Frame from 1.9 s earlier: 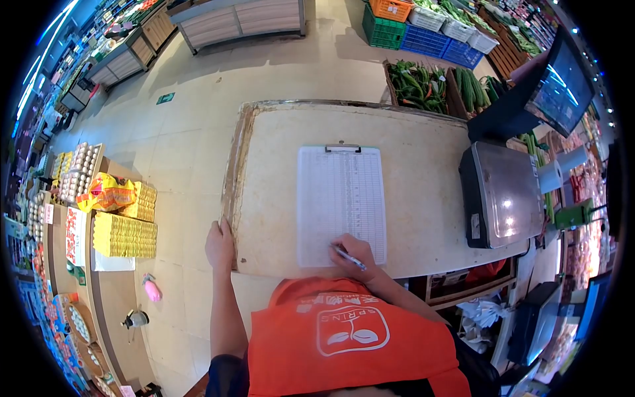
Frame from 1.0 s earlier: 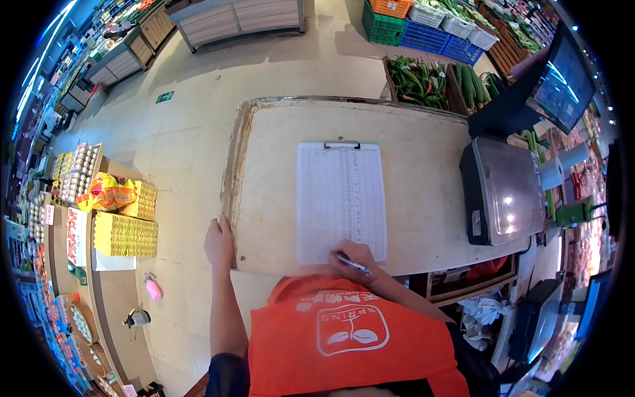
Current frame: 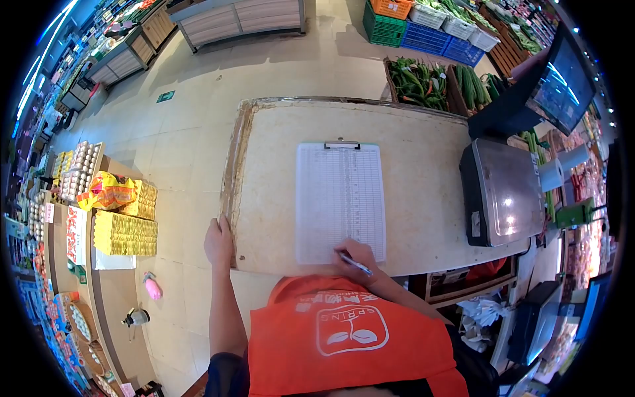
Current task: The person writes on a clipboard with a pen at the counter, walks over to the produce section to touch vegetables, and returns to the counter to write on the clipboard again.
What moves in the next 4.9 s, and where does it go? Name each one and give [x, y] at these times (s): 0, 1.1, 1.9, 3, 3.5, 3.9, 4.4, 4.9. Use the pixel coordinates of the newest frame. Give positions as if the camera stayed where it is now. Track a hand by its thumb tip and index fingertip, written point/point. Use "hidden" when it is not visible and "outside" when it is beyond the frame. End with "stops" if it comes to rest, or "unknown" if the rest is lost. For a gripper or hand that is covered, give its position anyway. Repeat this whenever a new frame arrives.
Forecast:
blue and white pen: [354, 263] [348, 259] [351, 261] [420, 195] [391, 191] [372, 240] [377, 241] [406, 209]
clipboard with printed form: [341, 202] [336, 188] stops
left hand: [223, 217]/[222, 228] [223, 217]/[222, 229] [223, 217]/[222, 228] [226, 206]/[223, 215] [226, 194]/[223, 207] stops
right hand: [334, 256]/[336, 251] [328, 249]/[331, 246] [329, 252]/[333, 248] [402, 182]/[403, 181] [366, 181]/[369, 178] [350, 231]/[353, 227] [355, 233]/[358, 229] [387, 198]/[389, 195]

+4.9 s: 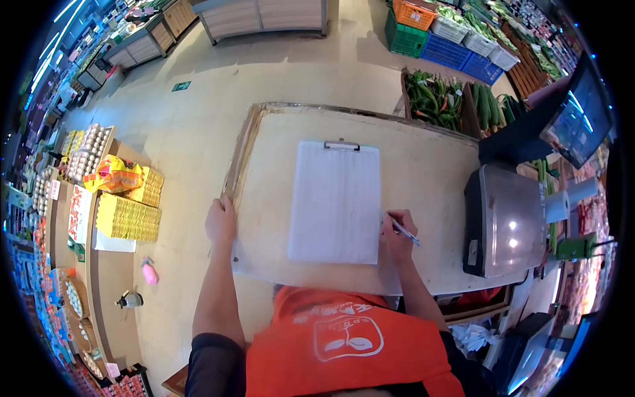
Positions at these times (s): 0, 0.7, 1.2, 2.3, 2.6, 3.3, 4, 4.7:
blue and white pen: [403, 230] [386, 166] [383, 166] stops
right hand: [385, 217]/[388, 215] [367, 159]/[369, 158] stops

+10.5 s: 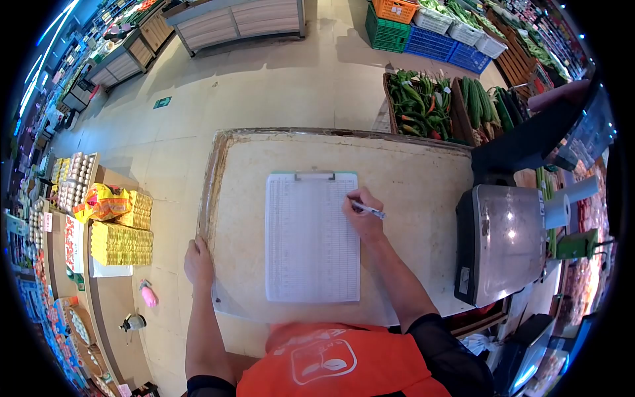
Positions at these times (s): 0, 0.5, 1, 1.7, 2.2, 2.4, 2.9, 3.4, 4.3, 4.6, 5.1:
blue and white pen: [366, 207] [363, 213] [361, 212] [363, 217] [361, 217] [361, 218] [369, 227] [361, 240] [365, 248] stops
right hand: [346, 200]/[350, 198] [344, 203]/[347, 202] [343, 204]/[347, 202] [344, 208]/[348, 207] [342, 211]/[346, 207] [343, 209]/[347, 206] [347, 217]/[351, 215] [342, 230]/[346, 226] [345, 237]/[349, 234] stops

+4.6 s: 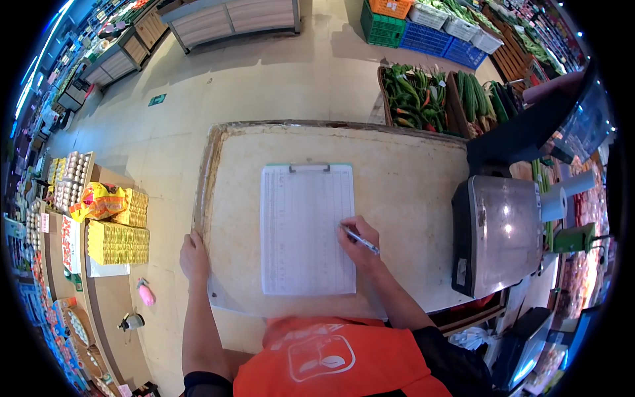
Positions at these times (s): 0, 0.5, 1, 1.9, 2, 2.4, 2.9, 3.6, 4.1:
blue and white pen: [360, 239] [360, 239] [359, 238] [357, 240] [357, 240] [358, 237] [359, 238] [358, 237] [360, 256]
right hand: [340, 229]/[345, 225] [340, 231]/[343, 225] [340, 230]/[343, 225] [339, 227]/[343, 226] [338, 228]/[343, 225] [337, 227]/[342, 224] [338, 228]/[342, 225] [338, 228]/[342, 225] [336, 243]/[340, 240]

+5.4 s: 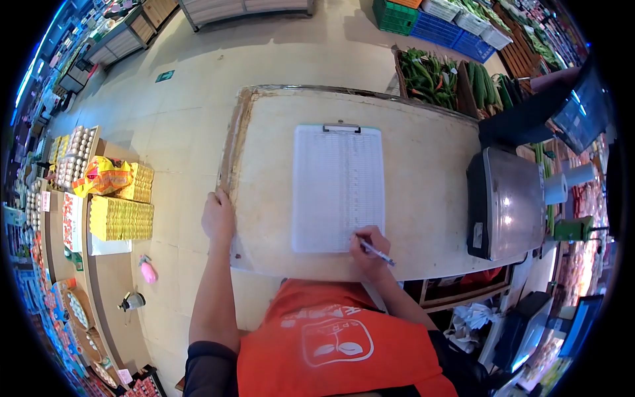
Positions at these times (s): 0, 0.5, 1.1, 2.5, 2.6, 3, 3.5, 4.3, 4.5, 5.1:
blue and white pen: [375, 251] [411, 196] [390, 164] [389, 187] [388, 187] [388, 186] [390, 198] stops
right hand: [353, 236]/[358, 235] [390, 181]/[394, 181] [370, 157]/[374, 155] [370, 176]/[374, 174] [370, 176]/[374, 174] [370, 177]/[373, 174] [370, 186]/[375, 184] stops

